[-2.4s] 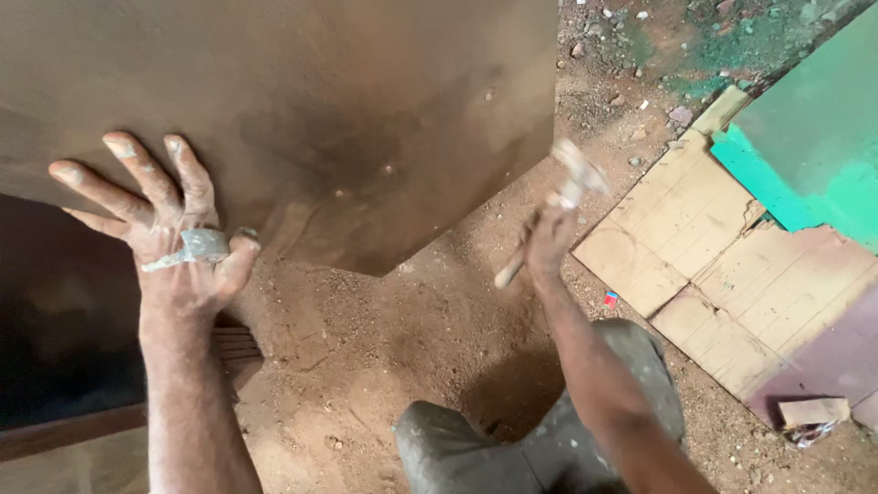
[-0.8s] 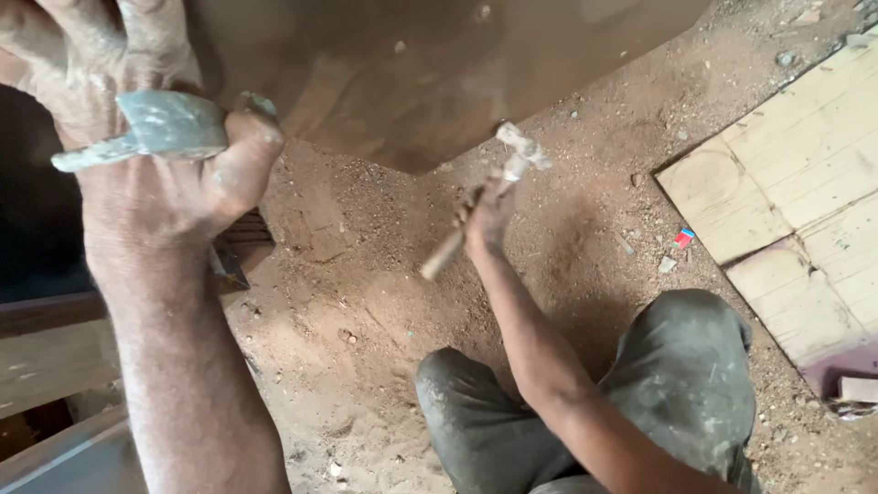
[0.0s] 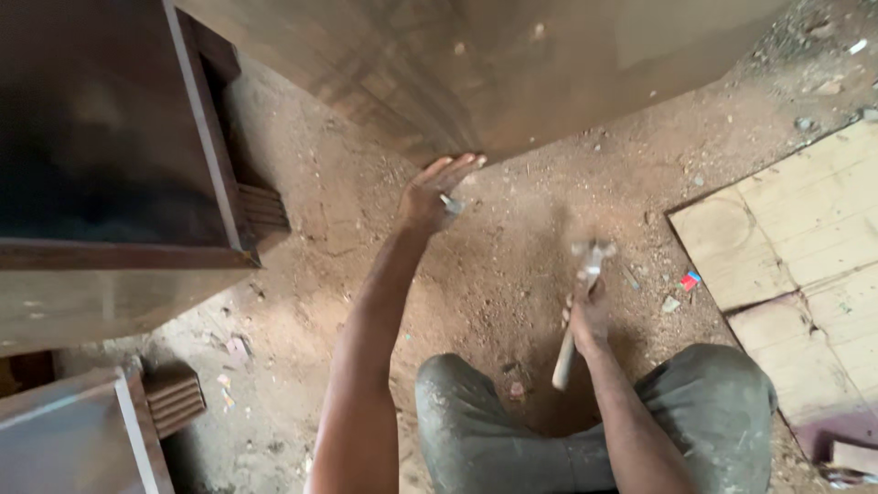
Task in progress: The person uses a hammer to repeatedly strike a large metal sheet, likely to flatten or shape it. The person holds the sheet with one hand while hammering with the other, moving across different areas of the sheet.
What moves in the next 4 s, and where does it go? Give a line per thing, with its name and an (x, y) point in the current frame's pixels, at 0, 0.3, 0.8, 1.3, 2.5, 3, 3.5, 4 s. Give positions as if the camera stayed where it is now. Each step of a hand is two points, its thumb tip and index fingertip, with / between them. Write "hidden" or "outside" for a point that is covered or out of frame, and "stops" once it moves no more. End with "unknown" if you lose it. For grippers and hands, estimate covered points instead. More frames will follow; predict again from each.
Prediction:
hammer with pale wooden handle: (580, 310) (575, 274) (548, 202) (544, 185) (605, 240) (663, 224) hidden hidden
left hand: (465, 196)/(484, 153) (469, 199)/(479, 154) (443, 254)/(428, 209) (442, 290)/(415, 242) (443, 202)/(460, 159) (468, 261)/(475, 228) unknown
right hand: (576, 269)/(575, 274) (556, 256)/(568, 244) (514, 210)/(531, 199) (510, 198)/(517, 179) (623, 210)/(614, 201) (670, 188)/(661, 200) unknown

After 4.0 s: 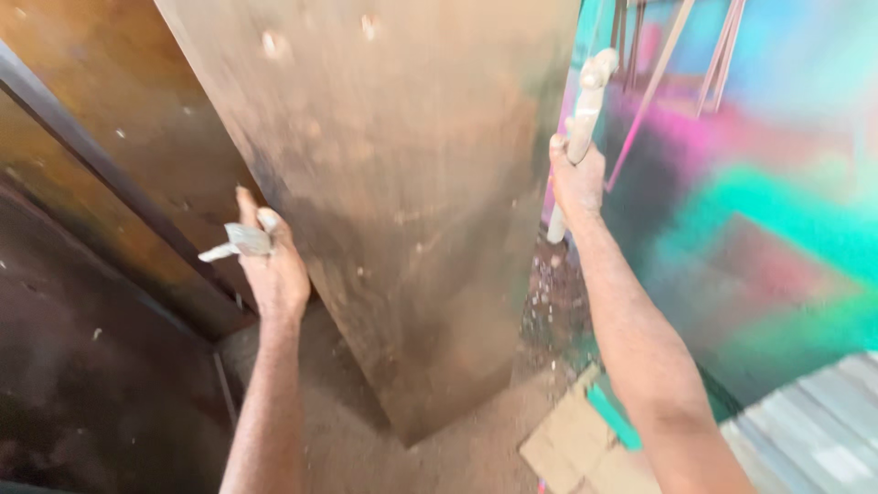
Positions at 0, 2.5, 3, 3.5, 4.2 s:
hammer with pale wooden handle: (579, 144) hidden (642, 254) (654, 280) (746, 302)
large brown metal sheet panel: (405, 178) (515, 297) (475, 308) (458, 312) (515, 326)
left hand: (278, 214)/(246, 194) (408, 345)/(346, 328) (312, 313)/(265, 304) (300, 349)/(246, 345) (313, 424)/(276, 412)

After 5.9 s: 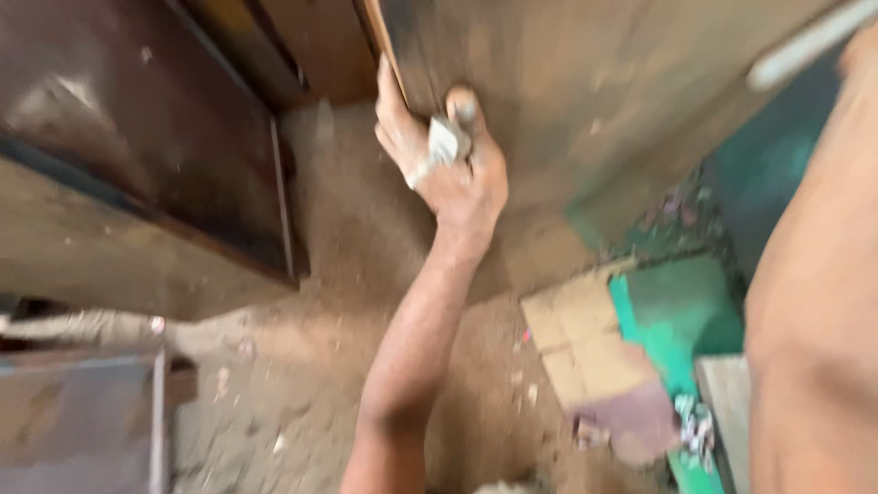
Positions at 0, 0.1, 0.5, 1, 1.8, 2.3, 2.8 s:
hammer with pale wooden handle: hidden hidden (847, 106) outside hidden outside outside
large brown metal sheet panel: (604, 96) (610, 81) (543, 40) outside outside (556, 26) (531, 6)
left hand: (460, 92)/(379, 68) (461, 87)/(380, 57) (332, 88)/(286, 54) outside unknown

